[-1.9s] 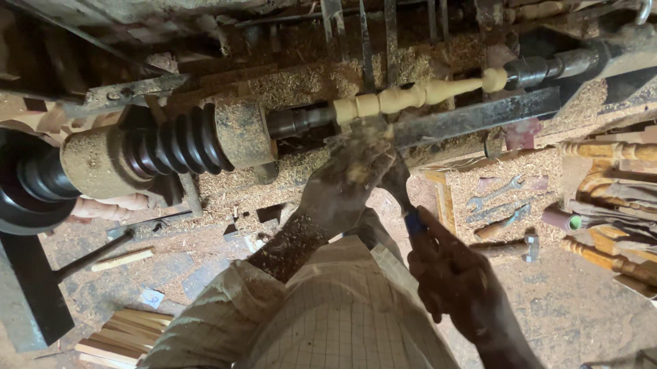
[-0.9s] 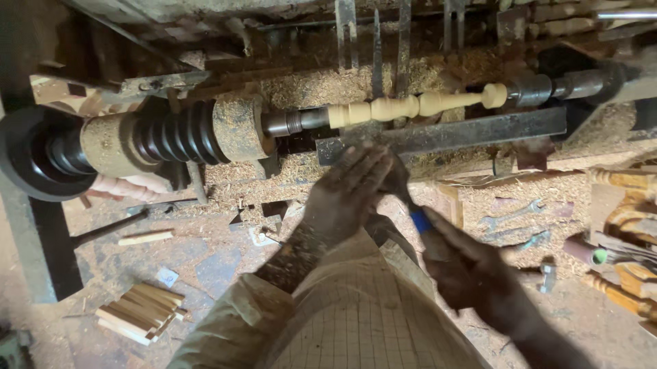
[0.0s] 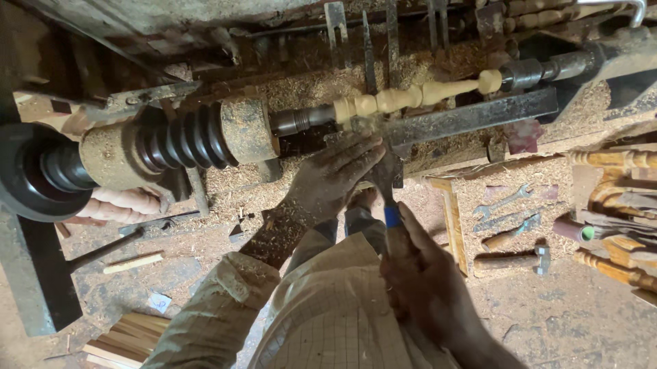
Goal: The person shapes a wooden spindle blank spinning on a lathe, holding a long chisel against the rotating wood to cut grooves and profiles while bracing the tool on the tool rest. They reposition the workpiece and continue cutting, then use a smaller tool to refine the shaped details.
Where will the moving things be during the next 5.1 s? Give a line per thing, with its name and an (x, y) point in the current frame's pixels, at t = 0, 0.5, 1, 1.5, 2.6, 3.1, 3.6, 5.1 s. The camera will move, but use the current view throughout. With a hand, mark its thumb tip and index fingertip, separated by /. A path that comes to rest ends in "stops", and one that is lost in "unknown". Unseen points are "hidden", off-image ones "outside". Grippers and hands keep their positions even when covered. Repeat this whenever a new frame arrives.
wide chisel with blue band: (390, 206) (427, 195) (427, 204) (405, 206) (396, 201) (432, 200) (421, 201) (483, 164)
left hand: (373, 178)/(381, 151) (382, 169)/(391, 146) (396, 172)/(412, 152) (386, 173)/(408, 146) (385, 162)/(404, 144) (395, 167)/(409, 144) (393, 176)/(402, 142) (443, 175)/(434, 140)
right hand: (388, 248)/(401, 208) (461, 227)/(432, 192) (437, 248)/(427, 212) (400, 244)/(396, 207) (393, 237)/(370, 235) (438, 255)/(427, 183) (425, 264)/(423, 186) (526, 200)/(494, 160)

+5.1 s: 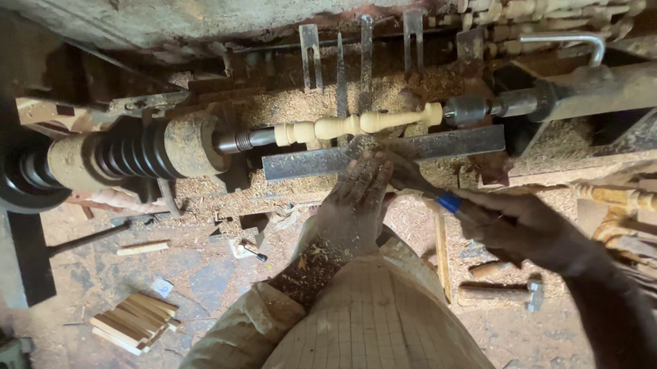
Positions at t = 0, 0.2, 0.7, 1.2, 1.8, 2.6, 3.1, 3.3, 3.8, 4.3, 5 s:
wide chisel with blue band: (436, 195) (430, 220) (407, 221) (370, 224) (332, 217) (407, 222) (437, 234) (398, 166) (383, 123) stops
long flat steel chisel: (364, 100) (364, 100) (364, 100) (364, 100) (364, 100) (364, 100) (364, 100) (364, 100) (364, 100) (371, 177) (404, 260)
left hand: (397, 202)/(388, 167) (390, 201)/(399, 174) (396, 196)/(405, 168) (374, 193)/(392, 174) (373, 183)/(387, 171) (395, 187)/(402, 166) (386, 232)/(377, 206) (379, 251)/(375, 230) (343, 266)/(340, 250) (313, 266)/(312, 254) (322, 237)/(321, 212)
right hand: (479, 236)/(457, 191) (450, 260)/(444, 222) (406, 275)/(417, 228) (372, 259)/(388, 228) (321, 263)/(368, 213) (410, 275)/(417, 203) (442, 254)/(439, 257) (390, 182)/(395, 177) (359, 202)/(370, 187) (388, 230)/(374, 222) (406, 356)/(403, 357)

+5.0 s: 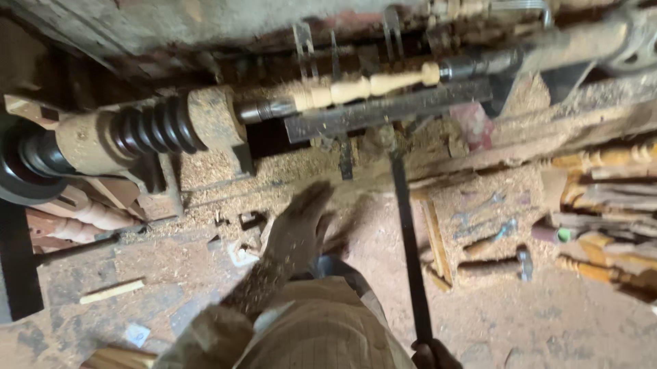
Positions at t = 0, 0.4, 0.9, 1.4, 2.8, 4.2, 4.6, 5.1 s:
long flat steel chisel: (409, 236) (392, 225) (379, 236) (378, 231) (378, 225) (387, 232) (380, 233) (377, 227)
left hand: (335, 213)/(332, 188) (370, 171)/(375, 141) (371, 154)/(385, 129) (368, 145)/(384, 130) (364, 148)/(381, 130) (364, 148)/(388, 135) (352, 126)/(375, 118) (340, 129)/(370, 117)
right hand: (423, 339)/(419, 344) (403, 328)/(397, 337) (380, 351)/(404, 310) (379, 346)/(401, 310) (386, 355)/(407, 320) unknown

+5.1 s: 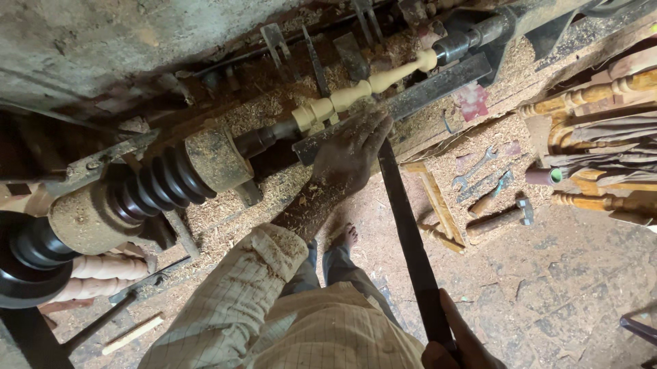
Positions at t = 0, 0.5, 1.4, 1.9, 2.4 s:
long flat steel chisel: (409, 231) (444, 220) (478, 144) (461, 202) (443, 226)
left hand: (339, 133)/(367, 114) (380, 131)/(385, 113) (370, 125)/(363, 111) (372, 127)/(381, 115) (389, 131)/(394, 117)
right hand: (439, 338)/(450, 302) (516, 335)/(505, 292) (569, 195)/(543, 165) (547, 276)/(537, 232) (504, 341)/(506, 289)

